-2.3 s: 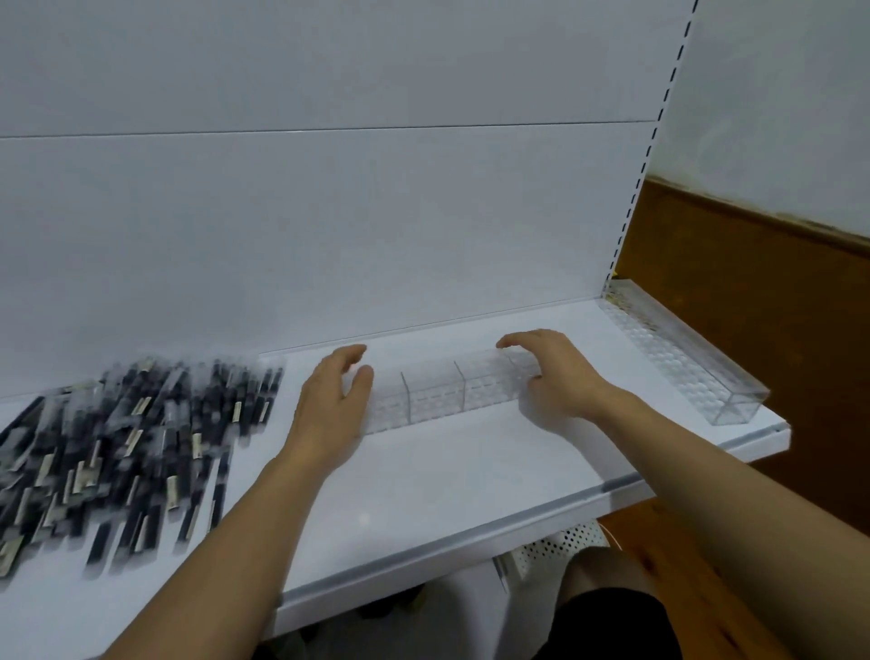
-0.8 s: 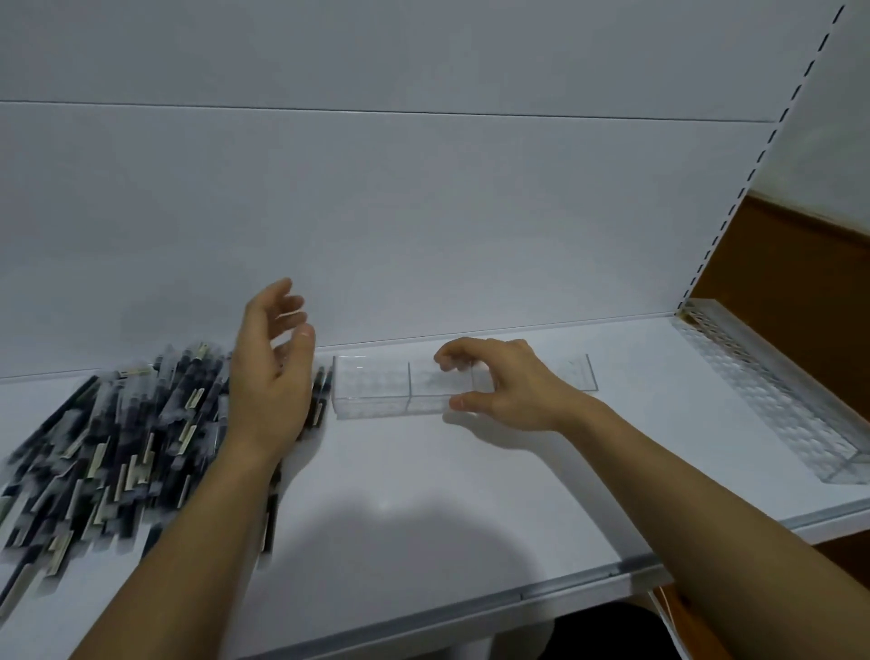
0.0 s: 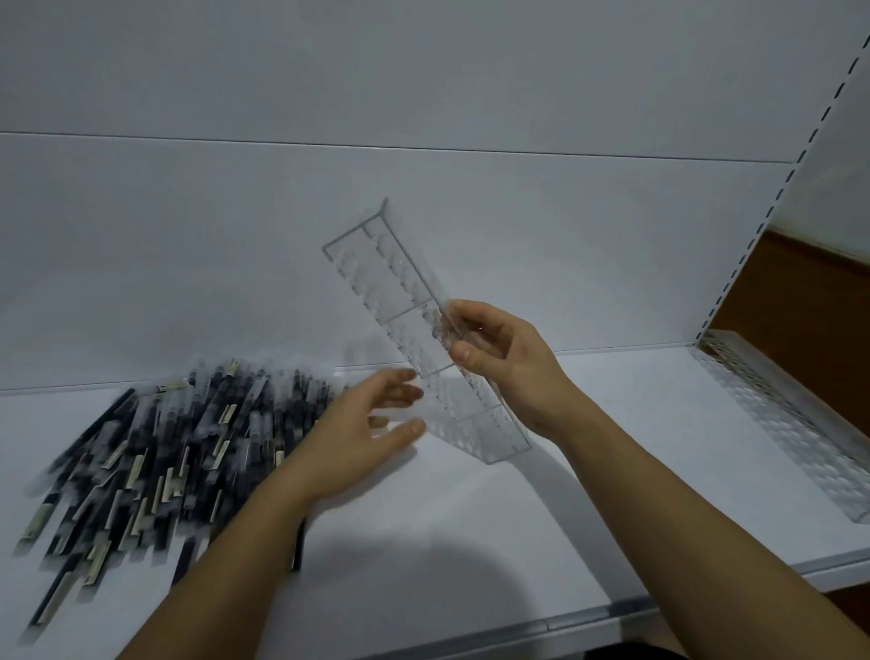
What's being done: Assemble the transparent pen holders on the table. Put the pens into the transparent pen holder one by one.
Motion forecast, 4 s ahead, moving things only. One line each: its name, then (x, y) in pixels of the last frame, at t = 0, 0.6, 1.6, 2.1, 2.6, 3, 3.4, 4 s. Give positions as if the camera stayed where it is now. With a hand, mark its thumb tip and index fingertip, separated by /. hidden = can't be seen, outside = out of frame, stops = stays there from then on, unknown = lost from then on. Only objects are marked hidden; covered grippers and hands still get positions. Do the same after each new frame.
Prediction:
clear plastic pen holder: (424, 333) (479, 326) (482, 416) stops
left hand: (424, 424)/(417, 373) (426, 442)/(422, 381) (393, 430)/(401, 385) (393, 422)/(401, 380) (390, 438)/(399, 376) (394, 445)/(395, 374) (396, 447)/(393, 376) (340, 425)/(327, 365)
right hand: (450, 353)/(447, 312) (478, 358)/(474, 318) (571, 434)/(558, 376) (567, 427)/(557, 373) (575, 427)/(559, 373) (573, 424)/(555, 369) (566, 428)/(552, 373) (514, 424)/(472, 373)

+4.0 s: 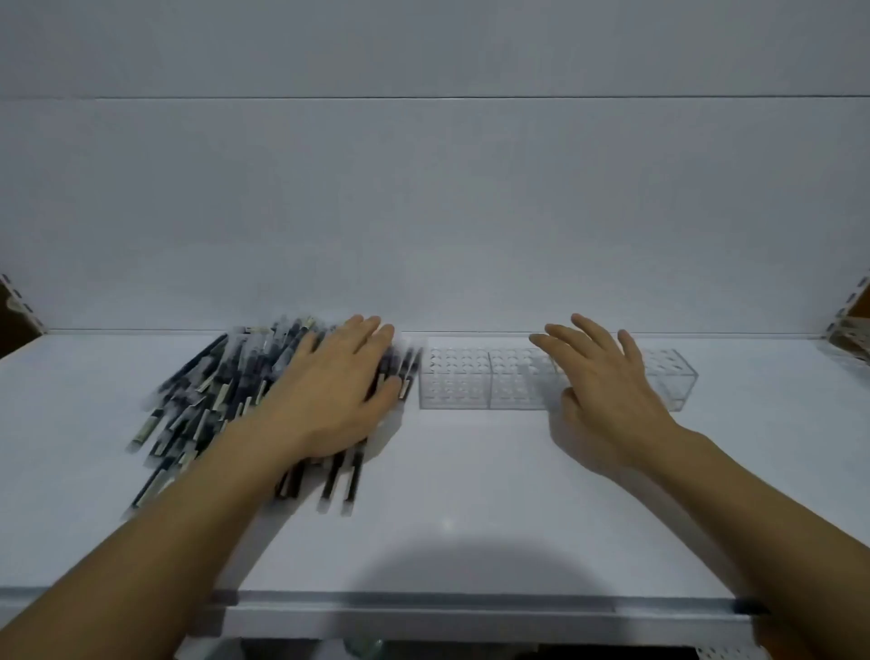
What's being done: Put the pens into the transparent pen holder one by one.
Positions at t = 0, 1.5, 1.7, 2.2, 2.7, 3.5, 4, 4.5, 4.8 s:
bunch of black pens: (217, 388) (164, 393) (149, 381) (133, 352) (254, 287) (393, 318) (333, 319) stops
black pen with clear cap: hidden hidden hidden hidden hidden (415, 302) (443, 275) (426, 296) (418, 310)
left hand: (397, 371)/(389, 315) (217, 376)/(174, 377) (200, 365)/(168, 366) (180, 344)/(168, 341) (288, 291)/(279, 275) (430, 317)/(432, 303) (370, 295)/(359, 293) (363, 289)/(363, 296) (361, 289)/(364, 301)
right hand: (580, 391)/(537, 337) (369, 382)/(353, 368) (376, 378)/(358, 361) (383, 381)/(368, 367) (385, 363)/(372, 354) (433, 286)/(432, 299) (480, 262)/(478, 252) (447, 290)/(443, 275) (430, 318)/(429, 303)

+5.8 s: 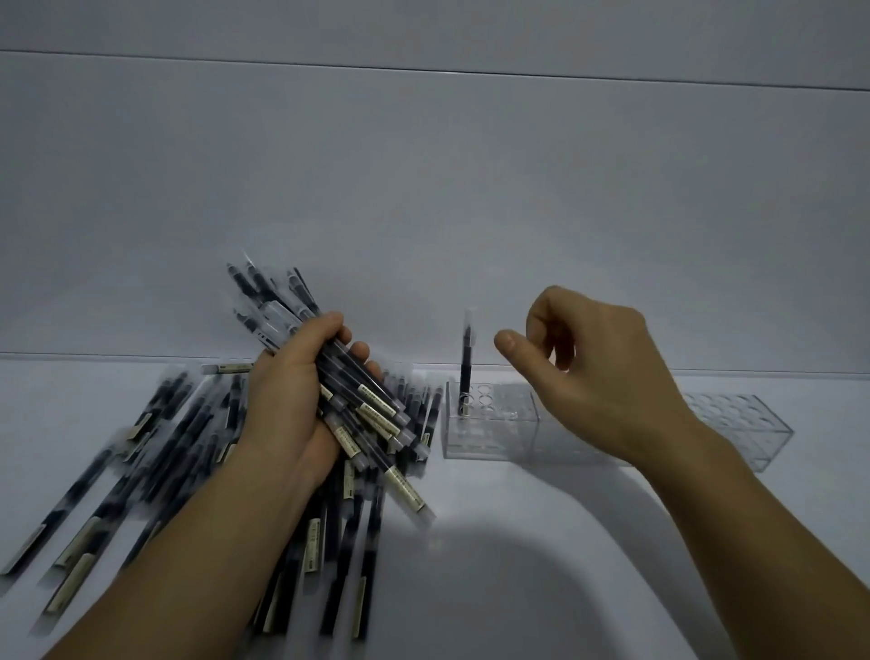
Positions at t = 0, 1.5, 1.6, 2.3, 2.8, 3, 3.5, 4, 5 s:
bunch of black pens: (326, 370) (289, 332) (294, 333) (315, 336) (338, 341) (341, 343) (391, 368) (420, 385) (364, 349)
black pen with clear cap: hidden (528, 333) (534, 329) (517, 323) (492, 351) (489, 361) stops
black pen with clear cap: hidden hidden hidden hidden hidden hidden hidden (463, 374) (562, 313)
left hand: (348, 314)/(348, 334) (328, 299)/(312, 297) (335, 301)/(319, 299) (360, 311)/(349, 305) (381, 320)/(376, 316) (385, 324)/(385, 318) (437, 363)/(445, 364) (461, 398)/(470, 383) (415, 340)/(407, 337)
right hand: (494, 335)/(528, 348) (521, 363)/(507, 343) (523, 352)/(516, 330) (510, 325)/(511, 302) (480, 352)/(482, 334) (477, 360)/(478, 341) (503, 317)/(504, 307) (467, 342)/(480, 348) (587, 293)/(599, 256)

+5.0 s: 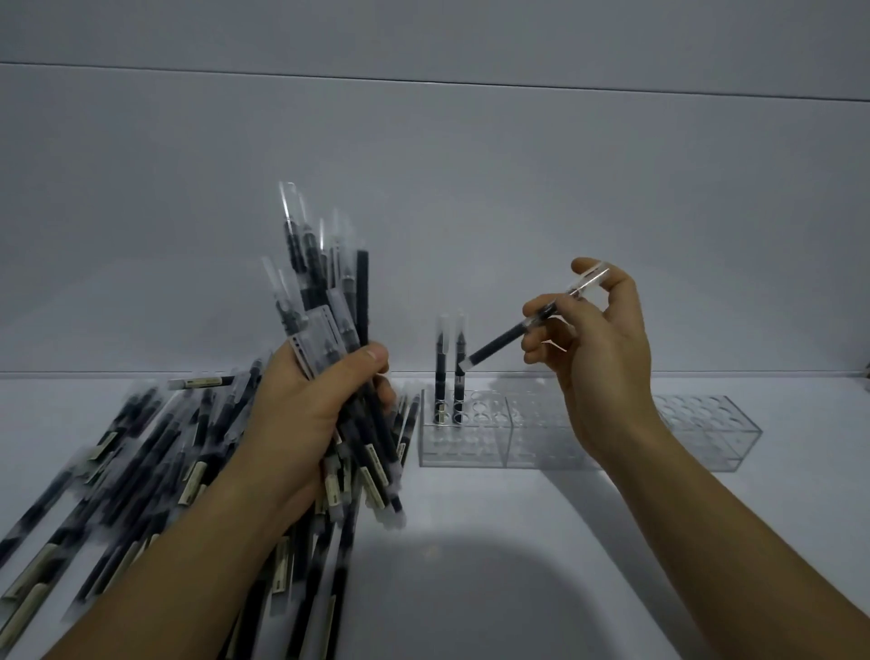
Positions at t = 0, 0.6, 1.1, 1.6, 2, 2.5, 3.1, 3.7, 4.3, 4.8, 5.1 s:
bunch of black pens: (333, 361) (329, 358) (336, 361) (370, 374) (384, 388) (343, 366) (376, 384) stops
black pen with clear cap: (533, 320) (489, 351) (475, 371) (486, 366) stops
black pen with clear cap: (363, 306) (353, 307) (359, 314) (406, 339) (453, 360) (504, 282) (531, 275) (541, 315) (505, 351) (503, 367) (508, 365)
left hand: (384, 350)/(378, 347) (378, 350)/(381, 341) (385, 360)/(389, 355) (421, 378)/(424, 385) (443, 391)/(436, 380) (401, 362)/(388, 355) (425, 386)/(416, 369) (425, 387)/(414, 380) (423, 385)/(416, 379) (420, 386)/(413, 381) (423, 384)/(410, 373)
right hand: (558, 299)/(569, 262) (491, 337)/(493, 274) (469, 354)/(481, 302) (450, 335)/(455, 315) (463, 335)/(459, 354) (534, 315)/(544, 301) (518, 314)/(538, 287) (544, 300)/(534, 289) (486, 357)/(494, 347) (484, 386)/(499, 370) (511, 452)/(498, 387)

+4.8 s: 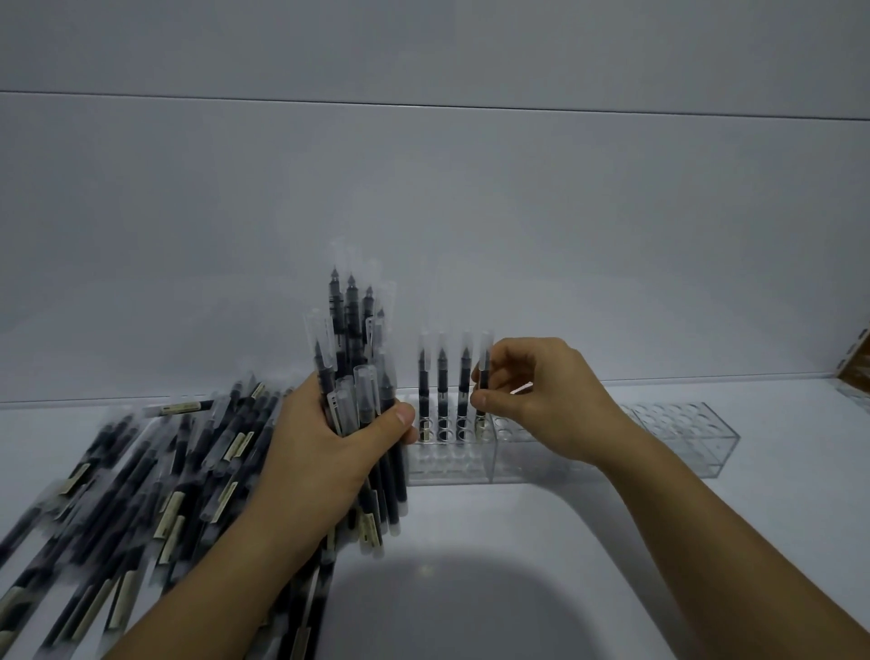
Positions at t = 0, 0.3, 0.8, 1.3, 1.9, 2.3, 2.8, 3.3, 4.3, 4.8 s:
bunch of black pens: (357, 401) (359, 402) (355, 399) (373, 410) (348, 396) (345, 393) (346, 394) (378, 407) (323, 386) (343, 391)
black pen with clear cap: hidden hidden hidden (424, 395) (493, 336) (459, 362) (435, 385) stops
black pen with clear cap: hidden hidden hidden hidden hidden hidden hidden hidden (496, 348) (468, 365)
left hand: (402, 405)/(395, 400) (405, 403)/(391, 392) (402, 396)/(390, 391) (426, 424)/(418, 381) (398, 396)/(383, 388) (395, 395)/(380, 385) (394, 390)/(381, 381) (426, 418)/(415, 399) (376, 376)/(372, 377) (402, 393)/(383, 388)
right hand: (467, 401)/(482, 385) (496, 467)/(482, 402) (489, 333)/(519, 330) (417, 391)/(427, 398) (513, 312)/(500, 280) (463, 346)/(462, 287) (427, 372)/(431, 330) (459, 340)/(470, 314) (501, 314)/(558, 264) (456, 348)/(473, 297)

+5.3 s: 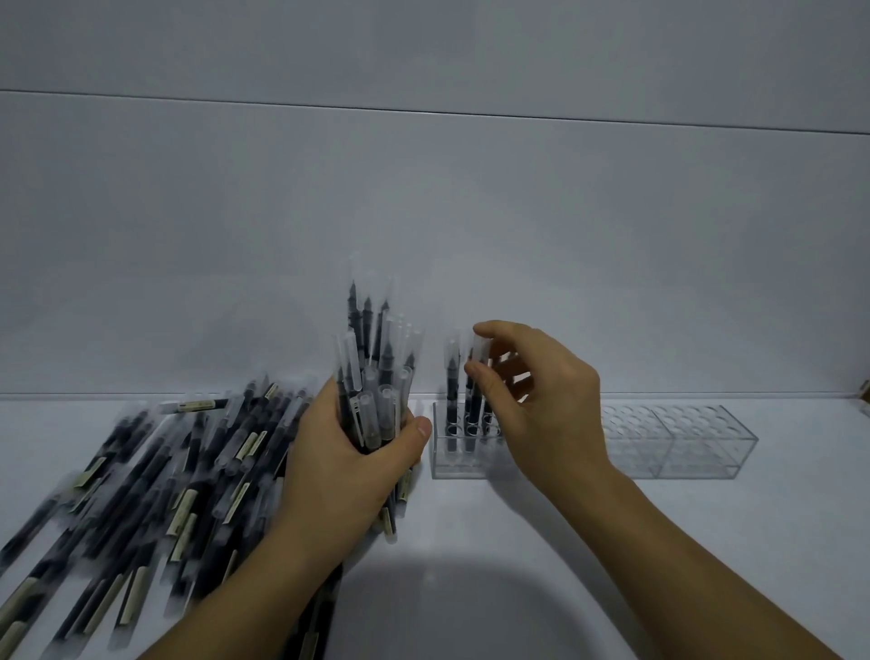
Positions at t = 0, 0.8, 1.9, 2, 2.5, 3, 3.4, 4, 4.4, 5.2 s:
bunch of black pens: (375, 401) (377, 415) (352, 397) (352, 397) (346, 401) (351, 403) (349, 405) (357, 405) stops
black pen with clear cap: hidden hidden (545, 340) (544, 340) (513, 362) (505, 370) (496, 379) (492, 389) stops
black pen with clear cap: hidden hidden hidden hidden hidden hidden hidden hidden (423, 393) (534, 357)
left hand: (421, 417)/(401, 402) (415, 411)/(416, 416) (396, 392)/(413, 402) (397, 392)/(410, 391) (385, 387)/(396, 381) (391, 391)/(399, 383) (390, 391)/(399, 385) (399, 395)/(409, 395) (417, 404)/(425, 398) (400, 395)/(419, 408)
right hand: (473, 359)/(479, 327) (478, 359)/(488, 317) (558, 305)/(590, 267) (555, 308)/(588, 272) (514, 334)/(542, 296) (507, 342)/(520, 300) (507, 350)/(503, 318) (498, 360)/(495, 324) (438, 384)/(433, 361) (548, 314)/(557, 292)

